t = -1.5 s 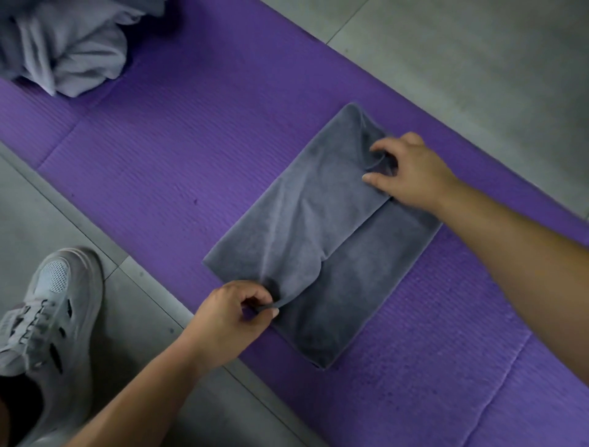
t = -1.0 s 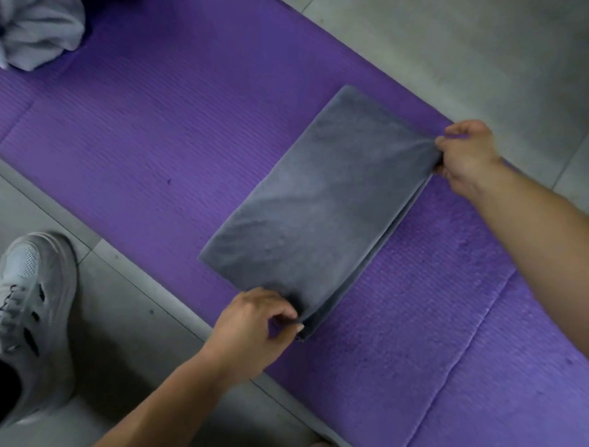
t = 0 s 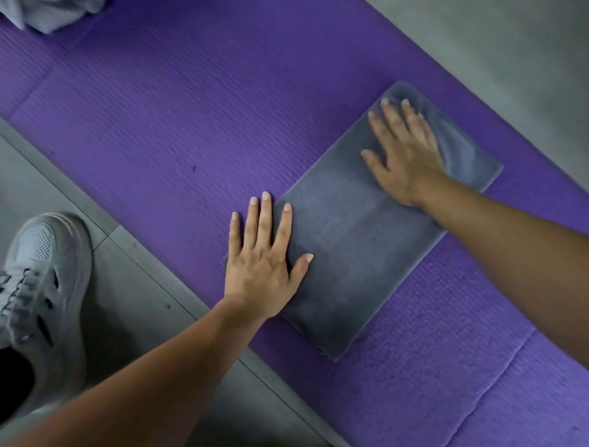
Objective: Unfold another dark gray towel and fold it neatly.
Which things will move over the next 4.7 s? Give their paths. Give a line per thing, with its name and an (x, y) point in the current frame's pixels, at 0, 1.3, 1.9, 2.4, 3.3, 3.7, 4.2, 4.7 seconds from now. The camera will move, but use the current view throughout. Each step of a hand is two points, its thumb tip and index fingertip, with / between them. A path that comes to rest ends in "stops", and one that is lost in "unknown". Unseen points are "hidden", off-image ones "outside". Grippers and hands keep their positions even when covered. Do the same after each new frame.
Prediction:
dark gray towel with white logo: (354, 226) (311, 165) (334, 172) (329, 178) (338, 181) (354, 184) (459, 166) (424, 223)
left hand: (307, 251)/(281, 206) (232, 202)/(224, 200) (300, 268)/(294, 267) (310, 238)/(298, 195) (323, 159)/(314, 160) (365, 158)/(354, 149) (434, 175)/(445, 115) (482, 134)/(447, 125)
right hand: (366, 151)/(375, 113) (369, 56)/(374, 48) (424, 130)/(413, 121) (341, 141)/(356, 103) (364, 189)/(381, 176) (394, 176)/(391, 176) (459, 202)/(514, 135) (509, 175)/(499, 167)

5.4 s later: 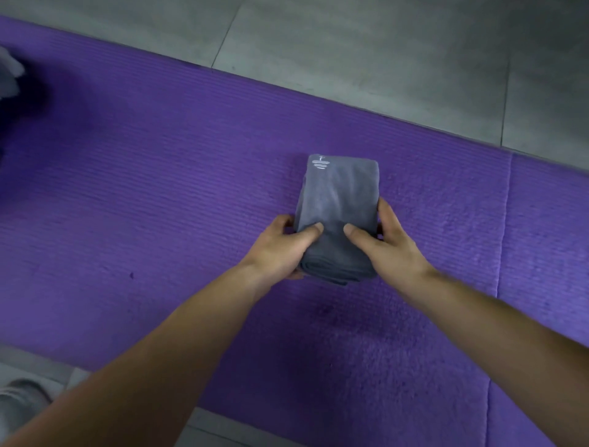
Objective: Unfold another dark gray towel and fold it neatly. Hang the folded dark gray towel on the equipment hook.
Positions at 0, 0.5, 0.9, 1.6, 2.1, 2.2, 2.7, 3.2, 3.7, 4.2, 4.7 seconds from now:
dark gray towel with white logo: (339, 214) (321, 239) (317, 239) (325, 229) (310, 157) (263, 57) hidden hidden hidden hidden hidden
left hand: (321, 225)/(309, 225) (297, 242)/(282, 246) (292, 233)/(278, 248) (325, 171)/(307, 175) (285, 145)/(259, 128) (209, 48)/outside unknown
right hand: (344, 226)/(358, 193) (318, 218)/(324, 170) (304, 215)/(312, 175) (348, 191)/(363, 179) (353, 185)/(378, 147) (342, 121)/(382, 46) unknown

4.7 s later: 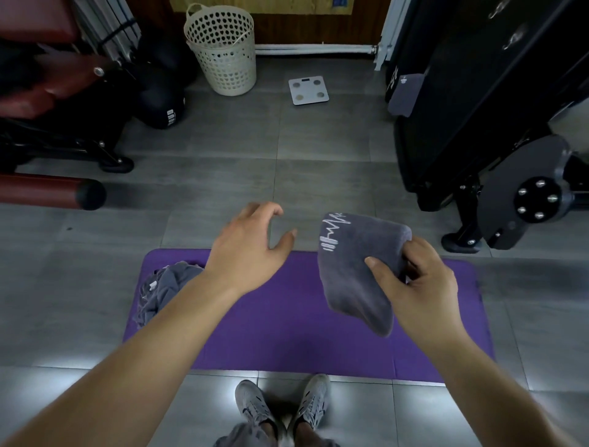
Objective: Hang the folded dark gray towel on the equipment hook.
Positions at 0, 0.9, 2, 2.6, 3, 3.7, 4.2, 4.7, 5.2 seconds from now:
dark gray towel with white logo: (361, 265) (386, 92) outside outside outside outside outside (454, 10) (456, 5)
left hand: (297, 229)/(284, 213) (312, 41)/(304, 38) outside outside outside outside outside outside outside
right hand: (371, 263)/(384, 268) (390, 63)/(395, 63) outside outside outside outside outside outside outside

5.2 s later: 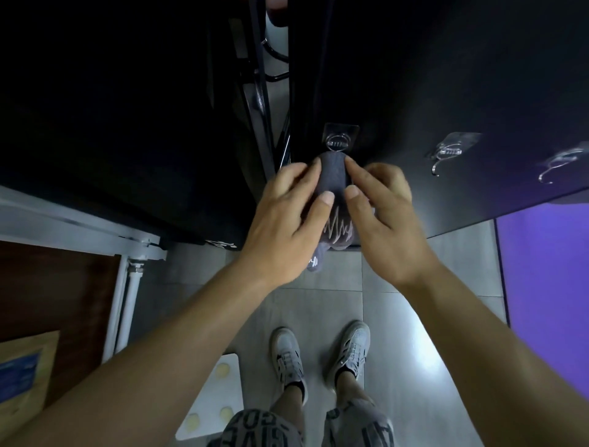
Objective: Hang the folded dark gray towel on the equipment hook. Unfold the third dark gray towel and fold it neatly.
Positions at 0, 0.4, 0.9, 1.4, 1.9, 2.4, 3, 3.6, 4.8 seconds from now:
dark gray towel with white logo: (334, 198) (331, 195) (332, 196) (312, 203) (312, 203) hidden hidden hidden hidden
left hand: (325, 191)/(317, 161) (340, 214)/(320, 172) (339, 215)/(319, 183) (323, 295)/(313, 277) (547, 412)/(546, 374) outside outside outside outside
right hand: (353, 187)/(348, 160) (350, 215)/(348, 173) (343, 219)/(345, 178) (417, 331)/(418, 302) outside outside outside outside outside

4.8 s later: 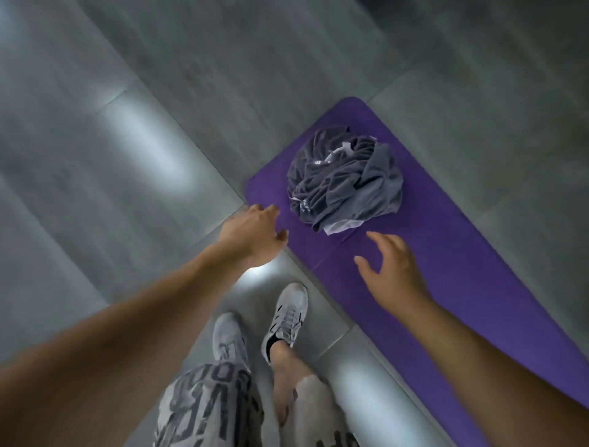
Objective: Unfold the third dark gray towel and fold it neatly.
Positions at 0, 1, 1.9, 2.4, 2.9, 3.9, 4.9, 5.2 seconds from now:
dark gray towel with white logo: (354, 184) (355, 188) (461, 302) (514, 376) (465, 349) (461, 360) (440, 350) (448, 355)
left hand: (289, 228)/(278, 207) (353, 184)/(351, 186) (533, 295)/(510, 293) (570, 402)/(561, 396) (467, 370)/(466, 366) (465, 344)/(459, 344) (470, 344)/(460, 327) (487, 371)/(477, 366)
right hand: (357, 258)/(369, 233) (375, 178)/(378, 186) (534, 321)/(544, 306) (575, 419)/(581, 406) (486, 391)/(491, 381) (497, 375)/(505, 374) (491, 375)/(493, 368) (498, 370)/(505, 369)

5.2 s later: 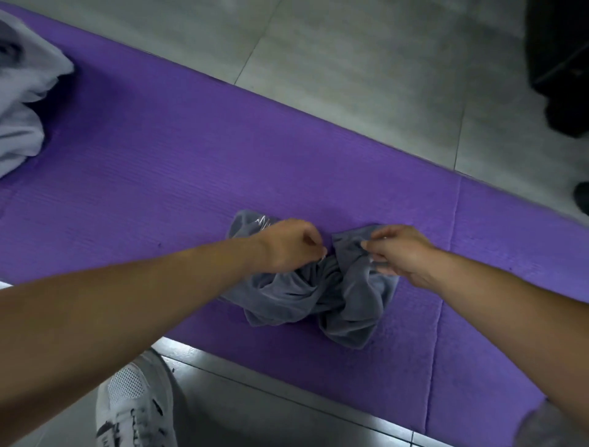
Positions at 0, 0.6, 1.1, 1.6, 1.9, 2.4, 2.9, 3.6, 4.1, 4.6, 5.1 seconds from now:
dark gray towel with white logo: (322, 281) (333, 274) (324, 273) (316, 243) (305, 211) (275, 227) (279, 202) (258, 216) (217, 212) (204, 212) (200, 205)
left hand: (325, 249)/(315, 255) (339, 224)/(332, 224) (313, 218)/(306, 225) (262, 207)/(258, 198) (233, 155)/(237, 154) (265, 151)/(242, 128) (250, 142)/(266, 165) (209, 261)/(219, 247) (123, 251)/(134, 254) (62, 240)/(49, 249) (52, 249)/(49, 252)
right hand: (359, 244)/(369, 237) (373, 216)/(371, 215) (365, 216)/(378, 226) (370, 169)/(371, 176) (373, 107)/(372, 126) (252, 142)/(252, 134) (316, 46)/(315, 56) (328, 85)/(330, 90) (218, 89)/(226, 92) (176, 102)/(186, 97) (177, 94)/(176, 96)

